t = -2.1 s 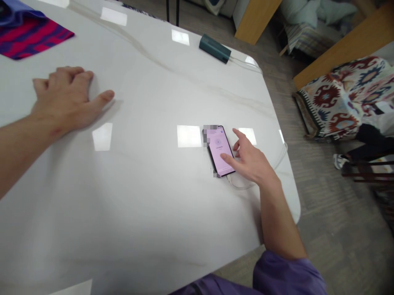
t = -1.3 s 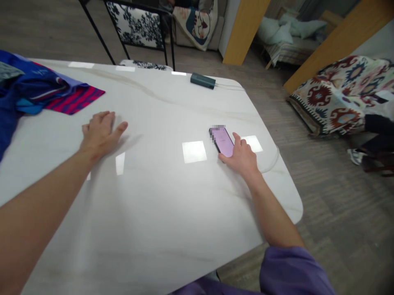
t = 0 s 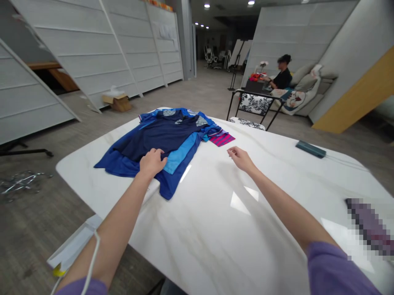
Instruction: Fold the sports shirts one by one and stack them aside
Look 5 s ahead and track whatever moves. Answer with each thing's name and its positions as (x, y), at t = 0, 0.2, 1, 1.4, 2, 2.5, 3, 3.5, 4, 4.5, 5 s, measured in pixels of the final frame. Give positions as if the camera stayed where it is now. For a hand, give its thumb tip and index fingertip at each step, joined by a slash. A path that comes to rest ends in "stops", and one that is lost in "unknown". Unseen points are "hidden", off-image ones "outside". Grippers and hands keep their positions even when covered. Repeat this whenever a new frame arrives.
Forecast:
navy T-shirt with gray shoulders: (161, 135) (159, 134) (168, 149) (187, 174) (256, 234) (252, 234) (259, 221) (258, 229) (248, 220) (278, 232) (271, 232)
left hand: (165, 158)/(163, 154) (164, 161)/(162, 157) (187, 172)/(190, 172) (222, 215)/(225, 215) outside (246, 172)/(242, 163) (245, 188)/(238, 169) (201, 255)/(197, 234) (195, 254)/(192, 256) outside outside/(270, 264)
right hand: (229, 151)/(228, 152) (207, 132)/(205, 131) (215, 121)/(215, 122) unknown

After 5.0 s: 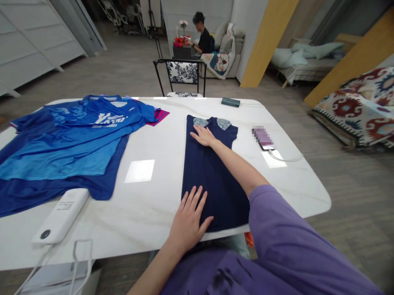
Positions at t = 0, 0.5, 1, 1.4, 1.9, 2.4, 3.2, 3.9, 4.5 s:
navy T-shirt with gray shoulders: (212, 174) (207, 175) (207, 174) (201, 172) (203, 172) (200, 173) (205, 201) (204, 172) (202, 168)
left hand: (209, 216)/(208, 193) (263, 226)/(258, 213) (251, 221)/(252, 215) (213, 220)/(221, 219) (209, 229)/(213, 207) (187, 246)/(193, 221) (182, 236)/(189, 224) (207, 182)/(202, 165) (217, 206)/(222, 203)
right hand: (193, 133)/(196, 126) (234, 128)/(235, 128) (231, 124)/(232, 120) (204, 116)/(202, 112) (195, 129)/(197, 123) (218, 241)/(209, 213) (245, 235)/(241, 233) (206, 164)/(210, 151) (216, 159)/(218, 156)

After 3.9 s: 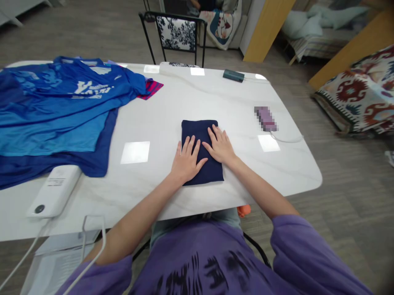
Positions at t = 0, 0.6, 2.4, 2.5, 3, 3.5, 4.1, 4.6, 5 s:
navy T-shirt with gray shoulders: (202, 152) (200, 148) (291, 157) stops
light blue Yantai Marathon T-shirt: (58, 107) (58, 107) (58, 107) (58, 107) (45, 113) (45, 114) (190, 155) (196, 161) (193, 160)
left hand: (206, 161)/(201, 143) (216, 184)/(220, 181) (130, 153)/(129, 146) (97, 154)/(98, 147) (76, 147)/(82, 148) (126, 158)/(128, 160) (224, 184)/(222, 169) (167, 181)/(161, 162) (154, 127)/(146, 118)
right hand: (205, 143)/(209, 130) (216, 138)/(218, 136) unknown

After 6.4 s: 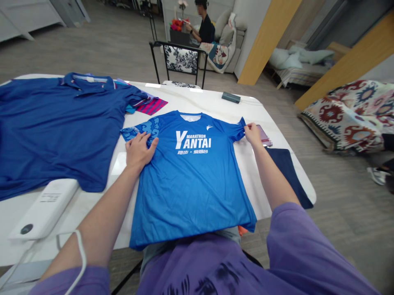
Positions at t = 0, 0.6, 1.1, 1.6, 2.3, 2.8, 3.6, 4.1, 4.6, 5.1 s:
light blue Yantai Marathon T-shirt: (191, 176) (195, 177) (197, 164) (200, 162) (190, 176) (183, 173) (213, 167) (214, 171) (206, 162) (208, 160)
left hand: (156, 140)/(151, 135) (155, 132)/(151, 130) (168, 119)/(159, 114) (180, 161)/(175, 146) (148, 231)/(139, 226) (151, 227)/(145, 233) (209, 227)/(213, 224) (209, 213)/(213, 187) (196, 206)/(202, 186) (199, 213)/(202, 186)
right hand: (245, 127)/(244, 127) (224, 130)/(230, 123) (215, 121)/(220, 113) (224, 170)/(224, 153) (189, 197)/(183, 182) (127, 126)/(135, 120) (206, 105)/(205, 108) (197, 112)/(195, 111) (179, 106)/(181, 106) (191, 104)/(192, 104)

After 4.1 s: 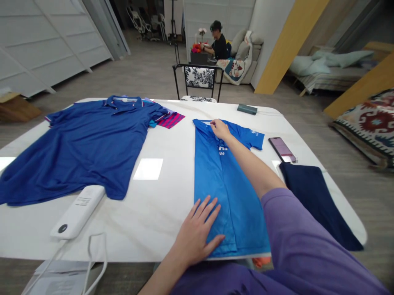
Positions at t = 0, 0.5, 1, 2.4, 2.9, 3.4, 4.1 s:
light blue Yantai Marathon T-shirt: (228, 187) (220, 177) (222, 175) (220, 175) (219, 177) (214, 180) (216, 182)
left hand: (221, 237)/(226, 207) (207, 226)/(215, 203) (210, 235)/(214, 203) (294, 256)/(281, 242) (244, 236)/(251, 232) (217, 245)/(221, 236) (216, 237)/(221, 211)
right hand: (211, 125)/(210, 124) (195, 119)/(197, 119) (206, 117)/(207, 117) (261, 128)/(262, 128) (245, 110)/(245, 110) (201, 114)/(205, 113) (223, 130)/(221, 126)

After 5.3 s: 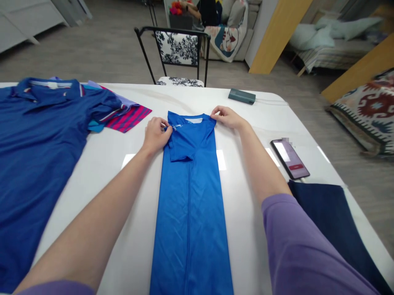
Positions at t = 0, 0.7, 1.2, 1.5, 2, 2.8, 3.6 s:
light blue Yantai Marathon T-shirt: (191, 197) (191, 197) (193, 198) (193, 211) (189, 246) (190, 285) (190, 210)
left hand: (170, 129)/(167, 128) (168, 128)/(165, 127) (176, 128)/(171, 124) (193, 156)/(193, 144) outside/(187, 280) outside (170, 170)/(167, 151)
right hand: (211, 119)/(212, 117) (211, 115)/(212, 112) (205, 114)/(208, 111) (204, 156)/(208, 145) outside outside (209, 164)/(213, 147)

